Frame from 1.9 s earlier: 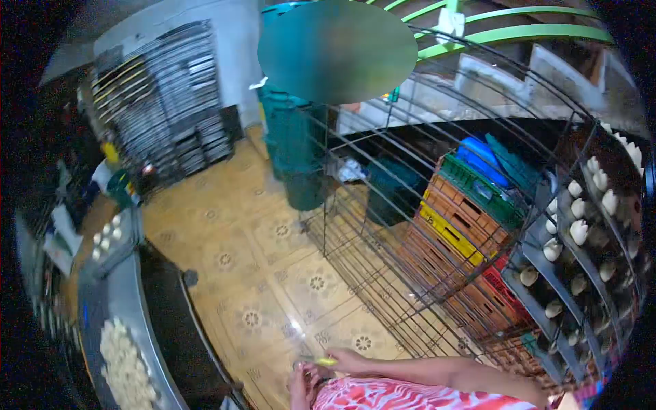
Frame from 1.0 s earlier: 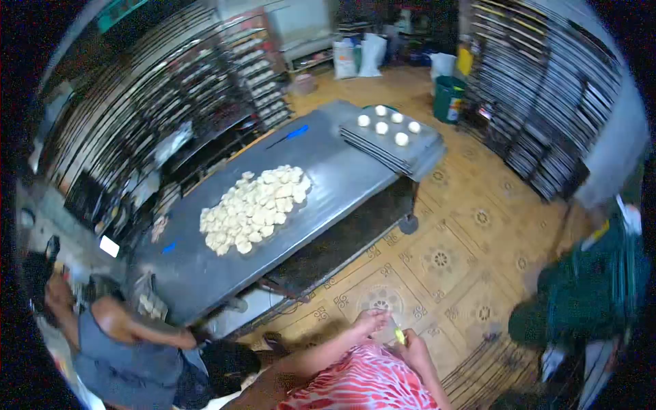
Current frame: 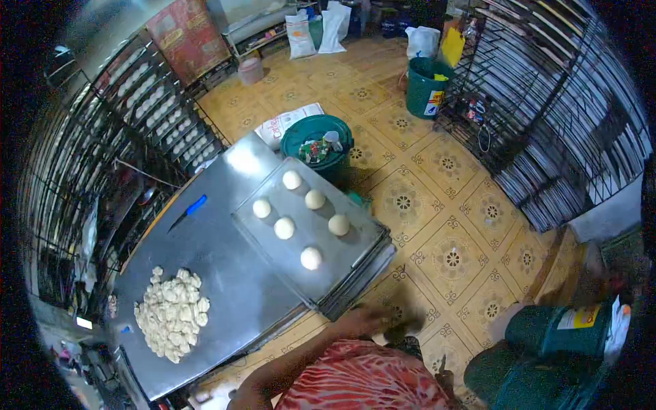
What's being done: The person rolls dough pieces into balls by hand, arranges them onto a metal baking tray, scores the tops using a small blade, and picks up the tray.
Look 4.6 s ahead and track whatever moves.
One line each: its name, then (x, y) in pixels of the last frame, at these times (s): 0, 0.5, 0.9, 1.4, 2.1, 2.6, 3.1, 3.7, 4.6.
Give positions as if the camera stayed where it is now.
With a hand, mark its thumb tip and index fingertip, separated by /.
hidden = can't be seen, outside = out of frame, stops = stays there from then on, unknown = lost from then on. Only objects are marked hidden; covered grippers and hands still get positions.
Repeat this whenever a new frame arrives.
small yellow-handled blade: (443, 367) (479, 281) (465, 194) (419, 137) (332, 135) (320, 132) stops
small yellow-handled blade: hidden hidden hidden (327, 133) (314, 144) (367, 104) (466, 145) (409, 227) (363, 253)
left hand: (384, 323)/(388, 309) (441, 227)/(437, 221) (381, 143)/(376, 142) (319, 127)/(315, 128) (312, 140)/(310, 142) (358, 106)/(355, 107) (457, 129)/(455, 132) (403, 218)/(401, 221) (359, 259)/(366, 257)
right hand: (435, 369)/(438, 370) (475, 288)/(476, 291) (466, 194)/(467, 194) (426, 137)/(421, 140) (345, 127)/(344, 124) (397, 136)/(395, 139) (473, 143)/(468, 148) (419, 229)/(414, 232) (371, 252)/(361, 250)

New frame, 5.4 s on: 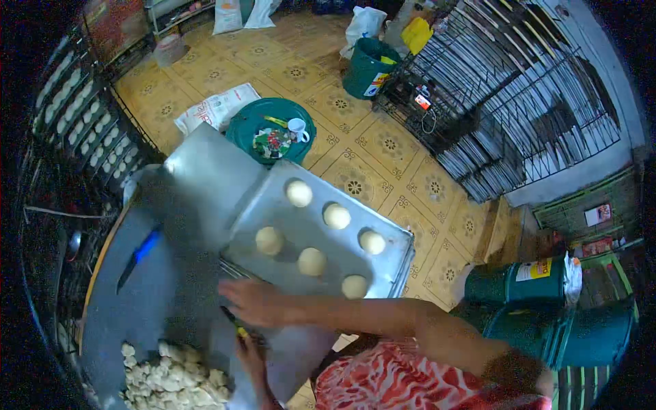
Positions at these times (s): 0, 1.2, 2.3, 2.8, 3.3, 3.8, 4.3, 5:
blue-handled knife: (140, 256) hidden (335, 368) (343, 353) (336, 357) (338, 362) (239, 326) (168, 283)
small yellow-handled blade: (239, 328) (269, 357) (322, 372) (311, 370) (309, 377) (314, 375) (225, 377) (293, 318)
left hand: (252, 339)/(244, 330) (270, 365)/(269, 356) (326, 380)/(322, 369) (312, 380)/(302, 373) (318, 382)/(310, 378) (317, 384)/(309, 377) (236, 383)/(227, 373) (302, 338)/(296, 332)
right hand: (229, 311)/(220, 288) (227, 329)/(224, 320) (367, 368)/(354, 361) (376, 366)/(364, 354) (366, 370)/(353, 362) (367, 371)/(354, 361) (261, 337)/(246, 325) (296, 329)/(289, 324)

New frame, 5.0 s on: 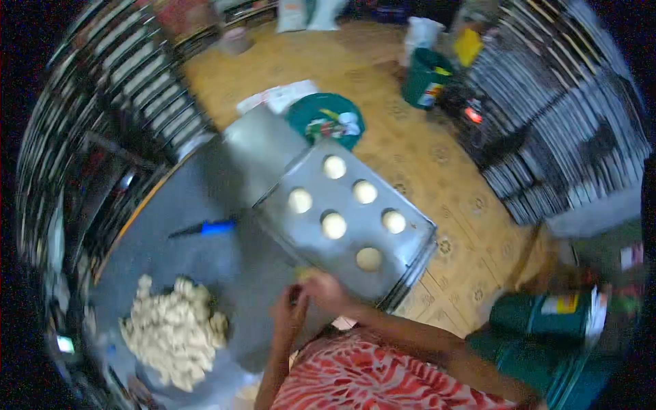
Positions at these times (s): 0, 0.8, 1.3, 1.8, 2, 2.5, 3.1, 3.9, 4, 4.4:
small yellow-handled blade: (303, 275) (304, 197) (312, 214) (301, 193) (297, 194) (307, 204) (337, 195) (342, 160) (339, 157) (360, 178)
left hand: (305, 294)/(303, 289) (301, 210)/(289, 190) (299, 212)/(288, 193) (297, 211)/(289, 188) (298, 210)/(289, 191) (301, 213)/(285, 200) (306, 205)/(293, 189) (338, 173)/(326, 156) (337, 177)/(328, 156) (337, 176)/(325, 167)
right hand: (302, 282)/(298, 278) (314, 215)/(306, 193) (326, 230)/(316, 211) (310, 212)/(305, 191) (307, 211)/(302, 192) (319, 224)/(310, 202) (348, 214)/(340, 193) (356, 175)/(348, 160) (349, 173)/(342, 160) (366, 190)/(360, 176)

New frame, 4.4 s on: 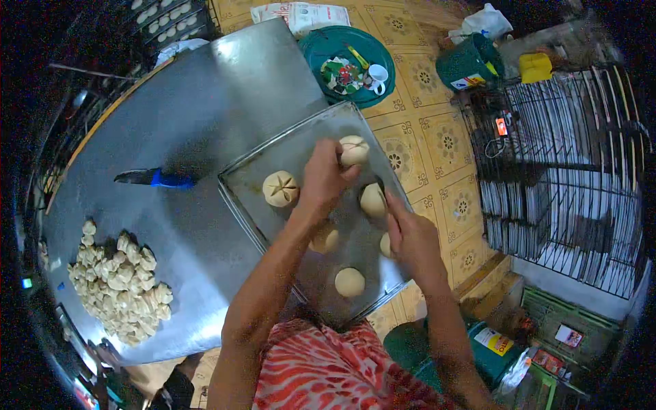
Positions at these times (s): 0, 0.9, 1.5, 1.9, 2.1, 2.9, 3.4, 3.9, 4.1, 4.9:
small yellow-handled blade: (384, 195) (348, 228) (338, 252) (327, 239) (343, 286) (324, 251) (370, 263) (395, 222) (406, 229) (389, 202)
left hand: (351, 169)/(339, 150) (322, 259)/(315, 229) (319, 259)/(313, 231) (319, 257)/(314, 233) (318, 259)/(311, 234) (318, 263)/(300, 247) (320, 257)/(303, 233) (375, 220)/(372, 203) (375, 218)/(367, 198) (382, 229)/(370, 208)
right hand: (387, 218)/(384, 192) (356, 261)/(356, 228) (341, 280)/(342, 251) (334, 267)/(333, 239) (353, 305)/(347, 281) (334, 283)/(330, 256) (377, 291)/(376, 264) (404, 246)/(401, 221) (413, 255)/(411, 230) (394, 226)/(394, 201)

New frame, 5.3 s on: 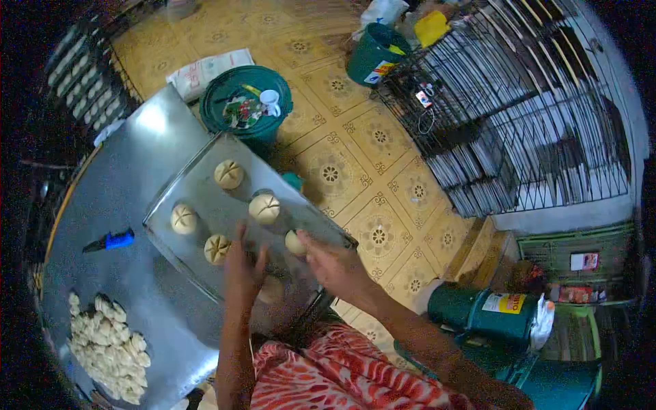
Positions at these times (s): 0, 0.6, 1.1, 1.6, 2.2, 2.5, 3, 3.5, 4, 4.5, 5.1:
small yellow-handled blade: (298, 233) (282, 304) (263, 284) (264, 286) (260, 283) (310, 315) (297, 233) (328, 251) (312, 246) (336, 256) (343, 258)
left hand: (263, 249)/(245, 230) (271, 310)/(257, 289) (272, 305)/(259, 288) (273, 309)/(258, 288) (271, 308)/(255, 290) (268, 313)/(253, 294) (305, 257)/(290, 241) (309, 262)/(291, 247) stops
right hand: (309, 259)/(300, 231) (298, 329)/(291, 308) (282, 306)/(271, 285) (283, 311)/(274, 290) (277, 307)/(268, 285) (322, 339)/(311, 319) (318, 260)/(305, 239) (345, 274)/(336, 251) (331, 267)/(317, 246) (356, 279)/(343, 256) (355, 285)/(345, 259)

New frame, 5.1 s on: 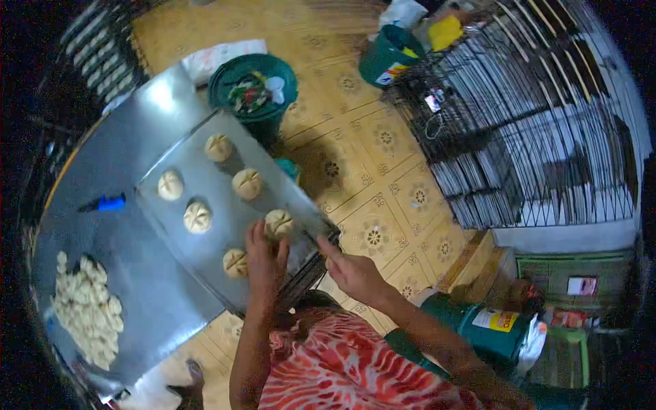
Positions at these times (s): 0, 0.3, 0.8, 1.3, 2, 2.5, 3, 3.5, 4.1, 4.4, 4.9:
metal baking tray: (232, 211) (232, 211) (232, 211) (232, 211) (234, 218) (207, 257) (193, 233) (256, 231) (370, 161) (382, 161) outside
small yellow-handled blade: (317, 239) (334, 219) (334, 228) (332, 229) (340, 228) (327, 301) (366, 304) (405, 318) (419, 306) (421, 285) (392, 255)
round dough ball: (170, 186) (170, 186) (170, 186) (170, 186) (170, 187) (172, 203) (147, 178) (192, 111) (351, 62) (354, 61) (110, 393)
round dough ball: (218, 148) (218, 148) (218, 148) (218, 148) (222, 149) (226, 203) (207, 170) (292, 109) (411, 96) (419, 91) (184, 298)
round dough ball: (197, 217) (197, 217) (197, 217) (197, 217) (193, 222) (182, 247) (146, 222) (184, 188) (344, 101) (351, 102) outside
round dough ball: (247, 183) (247, 183) (247, 183) (247, 183) (247, 189) (235, 254) (208, 221) (292, 192) (411, 144) (422, 142) (309, 391)
round dough ball: (237, 263) (237, 263) (237, 263) (237, 263) (230, 271) (197, 302) (150, 289) (199, 315) (337, 186) (352, 194) outside
round dough ball: (278, 223) (274, 225) (274, 225) (274, 225) (272, 230) (248, 295) (205, 276) (276, 287) (389, 206) (405, 209) outside
left hand: (284, 239)/(268, 221) (258, 302)/(243, 288) (234, 311)/(225, 307) (236, 318)/(215, 305) (241, 333)/(216, 311) (232, 352)/(225, 340) (176, 345)/(182, 339) (274, 392)/(254, 356) (376, 285)/(375, 246) (403, 281)/(391, 240) outside/(358, 405)
right hand: (327, 269)/(318, 240) (329, 226)/(338, 220) (329, 234)/(336, 226) (329, 236)/(336, 234) (329, 238)/(328, 227) (315, 317)/(308, 303) (354, 318)/(352, 307) (403, 323)/(398, 322) (416, 312)/(411, 311) (424, 291)/(419, 291) (395, 258)/(393, 257)

